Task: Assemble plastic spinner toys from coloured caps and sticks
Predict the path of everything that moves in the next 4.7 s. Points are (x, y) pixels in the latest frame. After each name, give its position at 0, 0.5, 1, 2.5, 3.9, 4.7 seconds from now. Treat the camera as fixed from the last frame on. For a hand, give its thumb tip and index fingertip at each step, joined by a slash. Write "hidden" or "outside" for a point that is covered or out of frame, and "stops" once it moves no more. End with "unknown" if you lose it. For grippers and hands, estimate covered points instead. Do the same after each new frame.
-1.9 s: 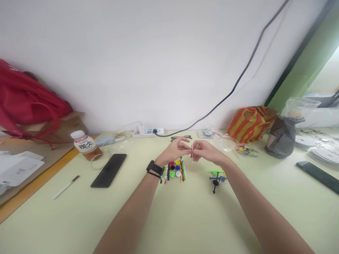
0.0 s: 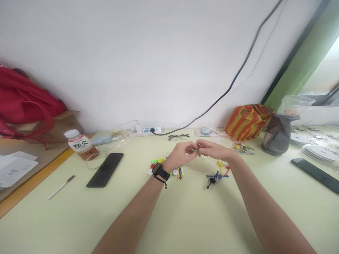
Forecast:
green plastic cap: (197, 147) (193, 162) stops
green plastic stick: (198, 146) (203, 160) stops
yellow plastic cap: (220, 164) (220, 164) (217, 155) (194, 172) hidden (186, 166)
yellow plastic stick: (220, 167) (220, 167) (220, 159) (204, 151) hidden (206, 163)
black plastic cap: (212, 180) (212, 180) (212, 180) (212, 180) (211, 169) (194, 146)
black plastic stick: (212, 181) (212, 181) (212, 181) (212, 181) (209, 168) (195, 147)
left hand: (199, 154)/(200, 153) (195, 167)/(196, 166) (192, 156)/(192, 157) (195, 179)/(196, 175) (189, 168)/(195, 166) (196, 150)/(196, 146)
right hand: (198, 152)/(199, 151) (209, 158)/(210, 155) (221, 157)/(217, 154) (206, 157)/(203, 155) (214, 171)/(210, 169) (194, 147)/(196, 147)

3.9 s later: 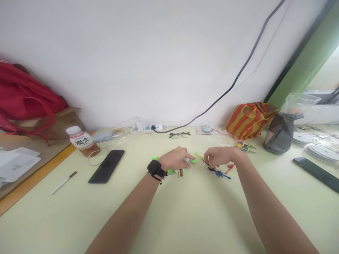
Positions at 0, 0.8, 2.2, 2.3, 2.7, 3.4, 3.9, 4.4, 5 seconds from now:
black plastic cap: (211, 167) (195, 144) (194, 165) stops
black plastic stick: (209, 166) (196, 145) (202, 165) stops
blue plastic cap: (219, 174) (219, 174) (219, 173) (218, 171) (206, 153) (200, 146) (194, 158) (188, 170) (187, 168)
blue plastic stick: (221, 174) (221, 174) (220, 173) (219, 171) (204, 151) (201, 149) (202, 142) (201, 161) (201, 161)
red plastic stick: (229, 169) (229, 169) (229, 169) (229, 169) (229, 169) (229, 169) (229, 169) (229, 169) (236, 163)
left hand: (190, 166)/(196, 163) (196, 147)/(197, 144) (196, 164)/(196, 156) (193, 166)/(193, 156) (189, 165)/(190, 159) (198, 153)/(198, 146) (199, 163)/(195, 162) (188, 174)/(193, 173) (193, 159)/(193, 155)
right hand: (214, 169)/(211, 167) (194, 144)/(196, 145) (221, 177)/(221, 172) (221, 175)/(220, 170) (206, 162)/(209, 155) (202, 150)/(200, 147) (198, 149)/(197, 148) (225, 162)/(220, 158) (231, 163)/(230, 161)

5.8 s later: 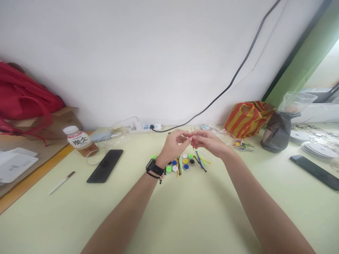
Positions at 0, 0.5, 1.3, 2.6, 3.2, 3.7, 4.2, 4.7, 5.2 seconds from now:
black plastic stick: (200, 164) (200, 164) (201, 165) (193, 168) stops
blue plastic stick: (199, 159) (199, 159) (200, 162) (196, 168) stops
red plastic cap: (192, 140) (192, 151) (193, 167) (188, 168) stops
red plastic stick: (193, 140) (200, 142) (201, 163) hidden (192, 168) (192, 168) hidden hidden hidden
clear plastic bag: (242, 145) (242, 145) (242, 145) (242, 145) (244, 151) (246, 156) (234, 159) (222, 152) (219, 148)
left hand: (192, 140)/(193, 137) (197, 161)/(196, 161) (196, 169)/(198, 162) (178, 147)/(179, 141) (184, 151)/(186, 143) (178, 158)/(178, 149) (182, 164)/(183, 157) (196, 161)/(196, 158) (195, 165)/(195, 164)
right hand: (192, 139)/(192, 140) (196, 148)/(197, 145) (197, 157)/(199, 153) (194, 164)/(192, 160) (221, 143)/(221, 144) (243, 149)/(250, 153) (234, 152)/(242, 154) (225, 148)/(223, 146) (227, 140)/(228, 142)

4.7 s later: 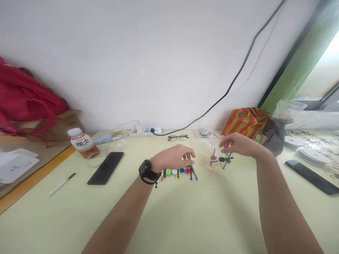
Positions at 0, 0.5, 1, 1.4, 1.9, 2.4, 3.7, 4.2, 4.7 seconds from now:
clear plastic bag: (220, 155) (217, 151) (225, 144) (214, 142) (218, 142) stops
red plastic cap: (213, 158) (209, 160) (202, 155) (202, 155) (203, 156) (204, 156) (200, 164) hidden hidden
red plastic stick: (213, 157) (209, 158) (202, 156) (202, 156) (204, 156) (206, 157) (215, 170) stops
green plastic cap: (225, 157) (222, 157) (215, 157) (215, 157) (215, 157) hidden (224, 161) (213, 156) (210, 166)
green plastic stick: hidden hidden (213, 158) (213, 158) hidden hidden (220, 160) (215, 154) (219, 162)
blue plastic cap: (228, 160) (224, 159) (214, 167) (214, 167) hidden hidden hidden hidden hidden
blue plastic stick: hidden (224, 155) (213, 164) (213, 164) hidden hidden hidden hidden hidden
black plastic spinner: (222, 159) (218, 162) (216, 167) (216, 167) (226, 173) hidden hidden hidden hidden
yellow plastic spinner: hidden (218, 166) (245, 188) stops
left hand: (195, 163)/(195, 161) (195, 168)/(194, 167) (193, 164)/(193, 163) (193, 161)/(195, 159) (208, 158)/(207, 156) (207, 150)/(207, 158) (200, 168)/(202, 168) (213, 161)/(217, 158) (210, 170)/(218, 168)
right hand: (223, 151)/(221, 150) (224, 144)/(226, 146) (246, 134)/(239, 134) (219, 141)/(216, 143) (224, 176)/(222, 177) (207, 156)/(206, 157) (223, 162)/(221, 161) (213, 160)/(214, 160) (214, 163)/(215, 157)

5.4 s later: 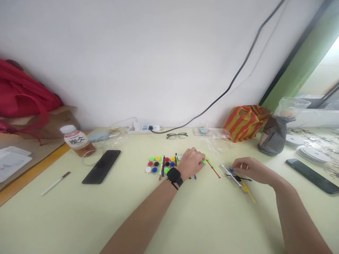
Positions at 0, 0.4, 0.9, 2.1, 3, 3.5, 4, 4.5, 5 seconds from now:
blue plastic cap: (231, 171) (233, 152) (212, 151) hidden (201, 165) (200, 165) stops
blue plastic stick: hidden (232, 153) (215, 150) (213, 155) (212, 162) stops
white plastic cap: (229, 175) (229, 175) (229, 175) (229, 175) (229, 175) (228, 159) (208, 170) (208, 166) (211, 160)
white plastic stick: (231, 176) (231, 176) (231, 176) (231, 176) (231, 176) (228, 160) (208, 172) (210, 172) (211, 161)
left hand: (204, 164)/(205, 164) (209, 160)/(210, 157) (214, 155)/(214, 151) (210, 171)/(208, 170) (204, 169)/(201, 165) (203, 169)/(207, 164) (203, 168)/(207, 163) (203, 167)/(206, 162) (212, 163)/(213, 155)
right hand: (233, 172)/(236, 174) (235, 153)/(235, 155) (216, 154)/(214, 155) (214, 159)/(211, 157) (231, 174)/(235, 177) (230, 161)/(228, 162) (220, 161)/(219, 160) (208, 170)/(207, 167) (212, 161)/(213, 161)

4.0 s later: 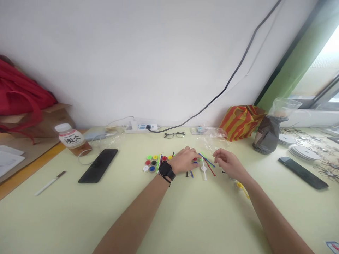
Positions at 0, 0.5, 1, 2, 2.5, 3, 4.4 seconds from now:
white plastic cap: (204, 168) (205, 165) (207, 158) (207, 168) (201, 163) stops
white plastic stick: (204, 170) (206, 170) (207, 159) (218, 153) hidden hidden hidden
black plastic spinner: (233, 176) (233, 176) (233, 176) (233, 176) (233, 176) (232, 166) (211, 156)
left hand: (199, 166)/(203, 161) (200, 166)/(203, 161) (208, 162)/(209, 154) (209, 173)/(210, 171) (205, 167)/(206, 161) (200, 165)/(198, 157) (198, 168)/(197, 154)
right hand: (216, 160)/(214, 159) (205, 169)/(204, 165) (208, 160)/(209, 159) (213, 154)/(215, 154) (226, 160)/(225, 163) (231, 168)/(232, 171) (212, 155)/(210, 158)

